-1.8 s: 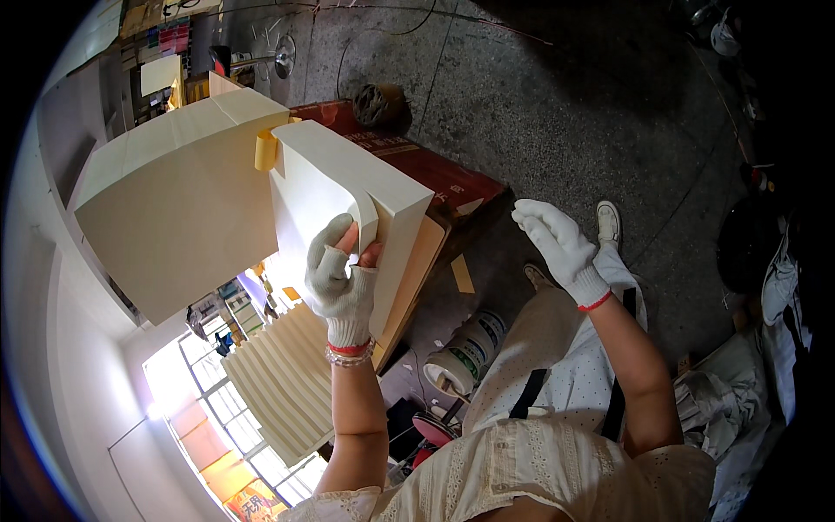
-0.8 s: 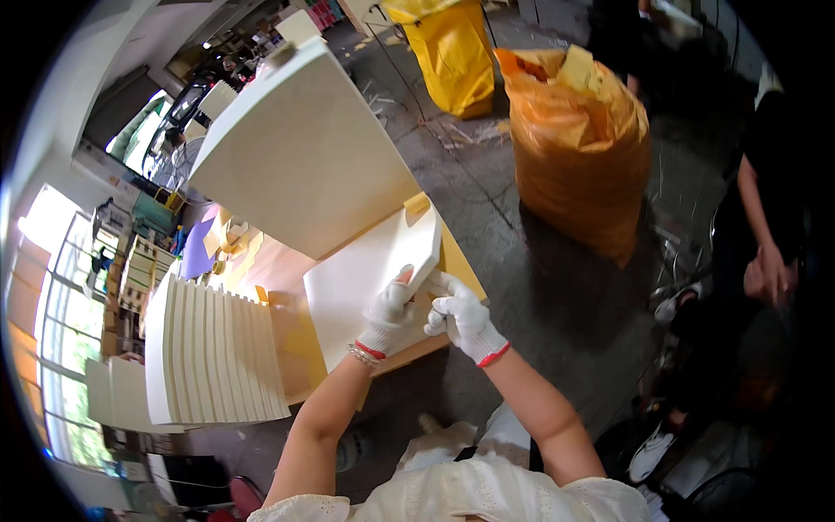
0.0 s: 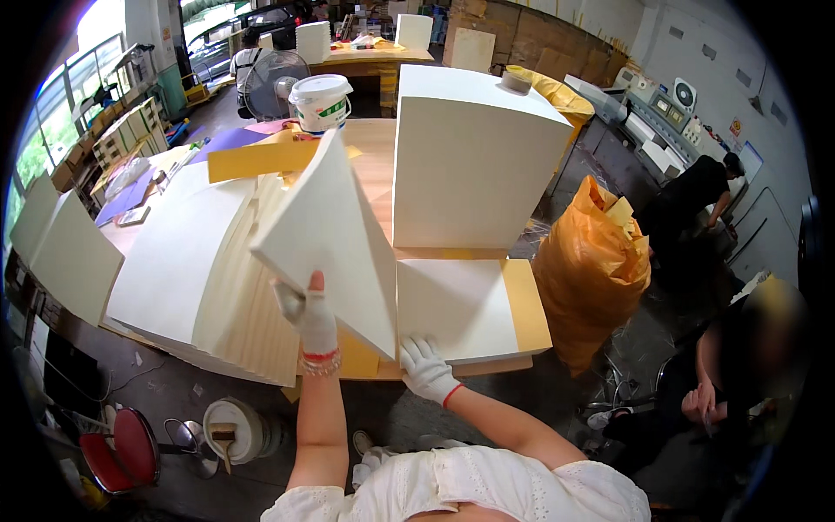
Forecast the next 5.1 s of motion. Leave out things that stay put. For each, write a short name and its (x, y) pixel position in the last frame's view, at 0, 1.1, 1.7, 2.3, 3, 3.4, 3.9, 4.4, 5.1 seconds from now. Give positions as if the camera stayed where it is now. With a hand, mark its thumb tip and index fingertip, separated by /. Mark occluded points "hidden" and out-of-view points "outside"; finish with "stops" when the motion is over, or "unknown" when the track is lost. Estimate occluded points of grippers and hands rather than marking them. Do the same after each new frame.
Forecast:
bundle of white paper sheets: (333, 241) (417, 148) (170, 238) (166, 252) (167, 249) (186, 216) stops
bundle of white paper sheets: (463, 309) (463, 309) (463, 309) (463, 309) (463, 309) (463, 309) (463, 309) (488, 291) (484, 289)
yellow paper strip: (261, 159) (332, 48) (135, 139) hidden hidden hidden hidden hidden hidden
left hand: (313, 271)/(292, 258) (519, 176)/(517, 106) (92, 275)/(85, 257) (118, 306)/(115, 282) (114, 309)/(115, 293) (98, 347)/(88, 331) (499, 355)/(509, 342) (509, 341)/(520, 332) (503, 339)/(518, 332)
right hand: (408, 369)/(403, 347) (465, 281)/(439, 257) (189, 244)/(201, 235) (187, 338)/(196, 302) (199, 337)/(191, 306) (286, 356)/(281, 324) (546, 364)/(549, 359) (520, 395)/(520, 388) (524, 388)/(524, 380)

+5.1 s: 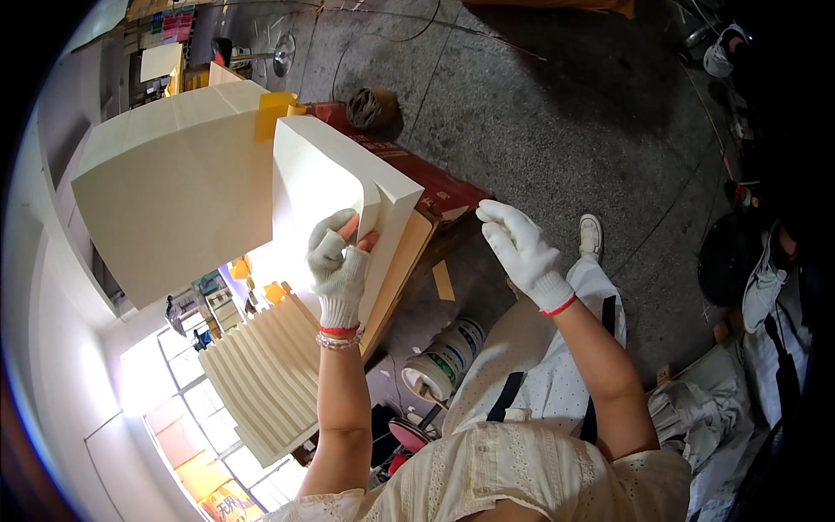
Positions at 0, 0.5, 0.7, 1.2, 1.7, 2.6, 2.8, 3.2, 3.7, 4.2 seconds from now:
bundle of white paper sheets: (313, 196) (312, 197) (312, 200) (313, 196) (305, 260) (235, 352) (202, 368) (166, 431) (195, 420) (250, 405)
left hand: (363, 242)/(360, 216) (368, 240)/(361, 217) (368, 239)/(361, 218) (367, 233)/(355, 217) (381, 244)/(312, 218) (239, 387)/(235, 384) (224, 402)/(220, 402) (203, 492)/(191, 488) (188, 481)/(167, 483) (247, 412)/(248, 406)
right hand: (489, 228)/(487, 207) (483, 236)/(480, 214) (482, 241)/(479, 218) (447, 256)/(434, 231) (370, 226)/(369, 187) (396, 309)/(358, 300) (391, 324)/(352, 307) (260, 389)/(234, 361) (219, 423)/(212, 407) (240, 423)/(246, 410)

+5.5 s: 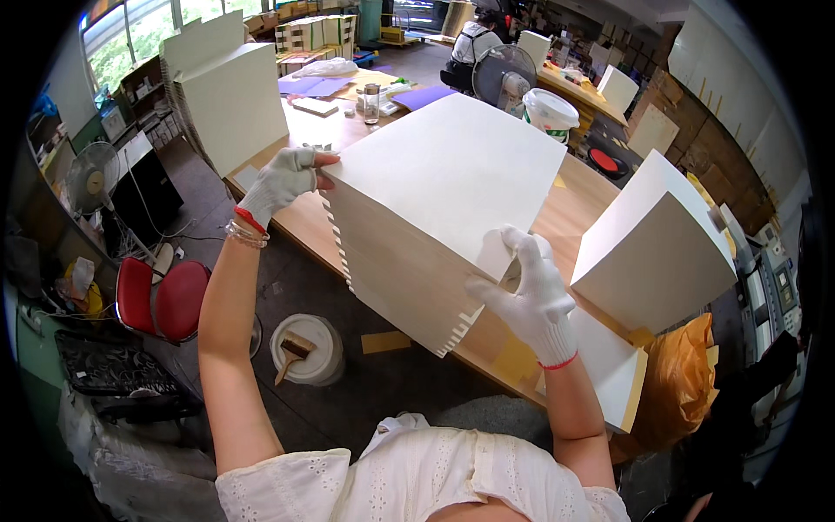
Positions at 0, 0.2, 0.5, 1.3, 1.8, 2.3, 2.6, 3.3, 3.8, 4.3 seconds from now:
bundle of white paper sheets: (446, 172) (446, 173) (445, 174) (509, 167) stops
bundle of white paper sheets: (603, 372) (603, 372) (603, 372) (603, 372) (609, 370) (617, 370) (618, 370) (632, 385) (607, 365) (581, 295)
left hand: (323, 180)/(337, 161) (319, 177)/(334, 162) (317, 181)/(331, 163) (593, 387)/(605, 383) (604, 417)/(617, 409) (606, 409)/(615, 408) (607, 407)/(613, 408) (615, 423)/(632, 407) (620, 389)/(637, 377) (573, 309)/(558, 286)
right hand: (476, 284)/(508, 234) (475, 286)/(505, 235) (473, 288)/(503, 236) (589, 417)/(600, 411) (579, 456)/(582, 453) (591, 454)/(594, 448) (597, 449)/(600, 441) (627, 431)/(624, 416) (619, 416)/(617, 405) (530, 393)/(542, 373)

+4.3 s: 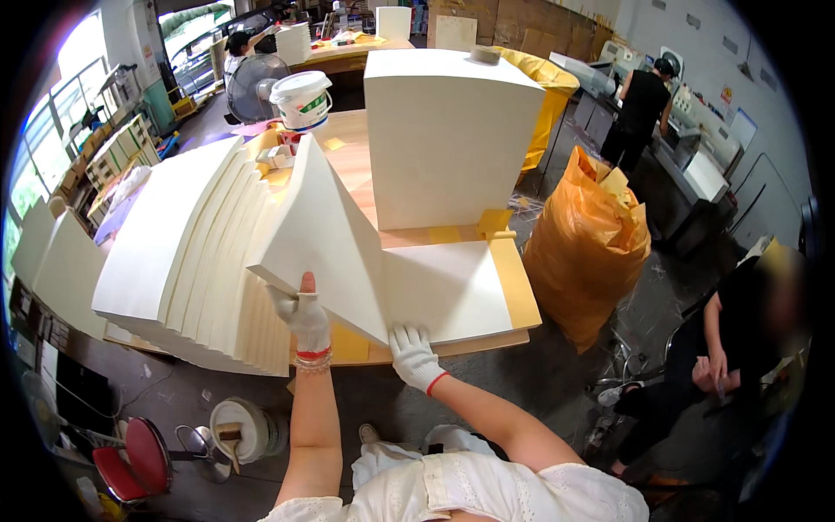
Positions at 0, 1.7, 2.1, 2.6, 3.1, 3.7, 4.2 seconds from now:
bundle of white paper sheets: (326, 248) (158, 224) (156, 230) (155, 235) (160, 234) (171, 196) (171, 196)
left hand: (309, 271)/(286, 260) (82, 267)/(77, 256) (106, 302)/(103, 284) (105, 308)/(103, 290) (101, 310)/(100, 294) (210, 318)/(209, 291) (509, 324)/(517, 310)
right hand: (398, 354)/(393, 329) (164, 235)/(174, 233) (162, 320)/(158, 279) (157, 318)/(151, 286) (168, 316)/(159, 293) (389, 382)/(389, 360) (481, 402)/(479, 392)

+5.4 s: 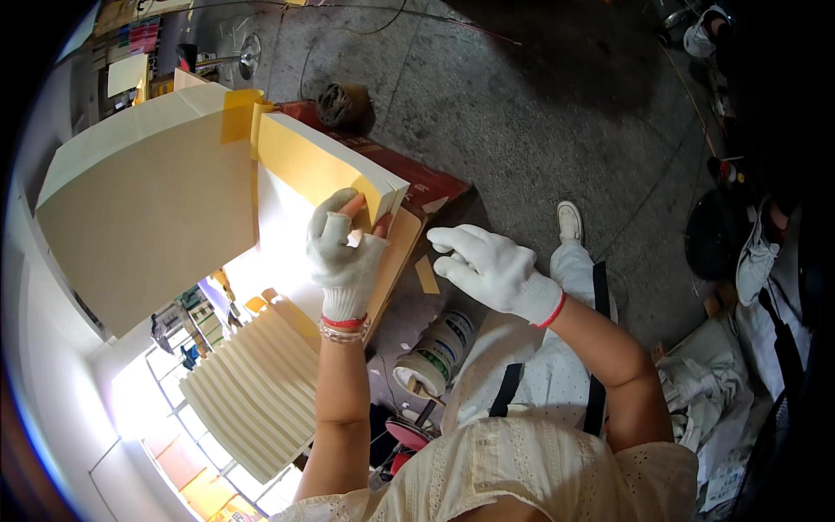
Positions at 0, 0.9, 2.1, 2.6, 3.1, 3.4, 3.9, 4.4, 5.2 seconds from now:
bundle of white paper sheets: (298, 222) (295, 217) (217, 337) (220, 387) (173, 472) (167, 473) (229, 435) (239, 442) (238, 441)
yellow paper strip: (313, 167) (304, 161) hidden hidden (156, 486) outside (195, 443) (199, 450) hidden
left hand: (382, 223)/(360, 201) (363, 223)/(345, 201) (244, 388)/(232, 385) (231, 424)/(225, 416) (208, 517)/outside outside (231, 467)/(224, 465) (276, 463)/(271, 459) (276, 461)/(270, 458)
right hand: (443, 267)/(438, 235) (426, 266)/(415, 222) (354, 329)/(336, 310) (373, 335)/(343, 316) (237, 439)/(198, 436) (213, 487)/(186, 475) (233, 458)/(232, 444) (268, 475)/(241, 467) (269, 470)/(243, 466)

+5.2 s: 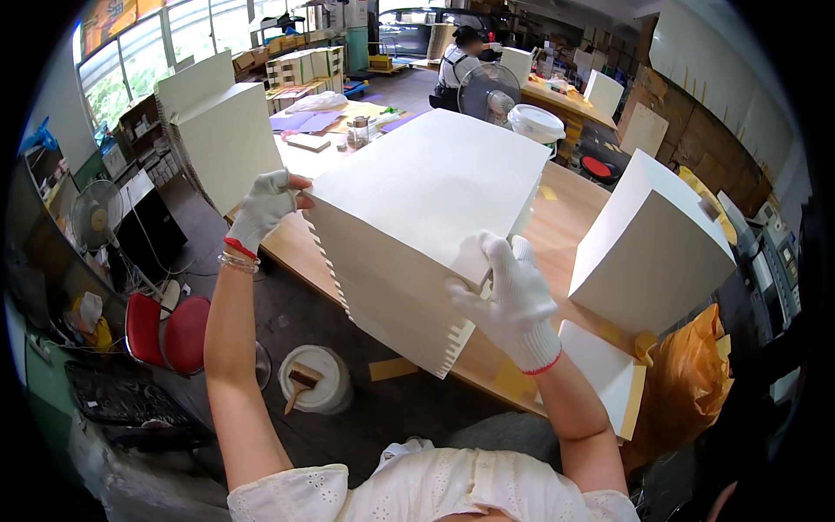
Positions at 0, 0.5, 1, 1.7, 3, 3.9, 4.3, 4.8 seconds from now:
bundle of white paper sheets: (428, 183) (427, 179) (429, 150) (429, 150) (429, 150) (429, 150) (429, 150) hidden
bundle of white paper sheets: (600, 372) (600, 372) (600, 372) (600, 372) (643, 391) (704, 412) (617, 275) (463, 153)
yellow paper strip: (633, 402) (633, 402) (633, 402) (635, 403) (544, 315) hidden hidden hidden
left hand: (302, 197)/(308, 185) (285, 196)/(293, 185) (479, 347)/(487, 330) (609, 429)/(617, 424) (552, 340)/(553, 316) (604, 398)/(609, 386) (595, 301)/(578, 252) (392, 93)/(382, 106)
right hand: (457, 290)/(486, 238) (447, 289)/(475, 236) (571, 418)/(571, 409) (595, 464)/(594, 458) (621, 432)/(625, 430) (713, 418)/(718, 404) (782, 264)/(780, 222) (585, 79)/(583, 81)

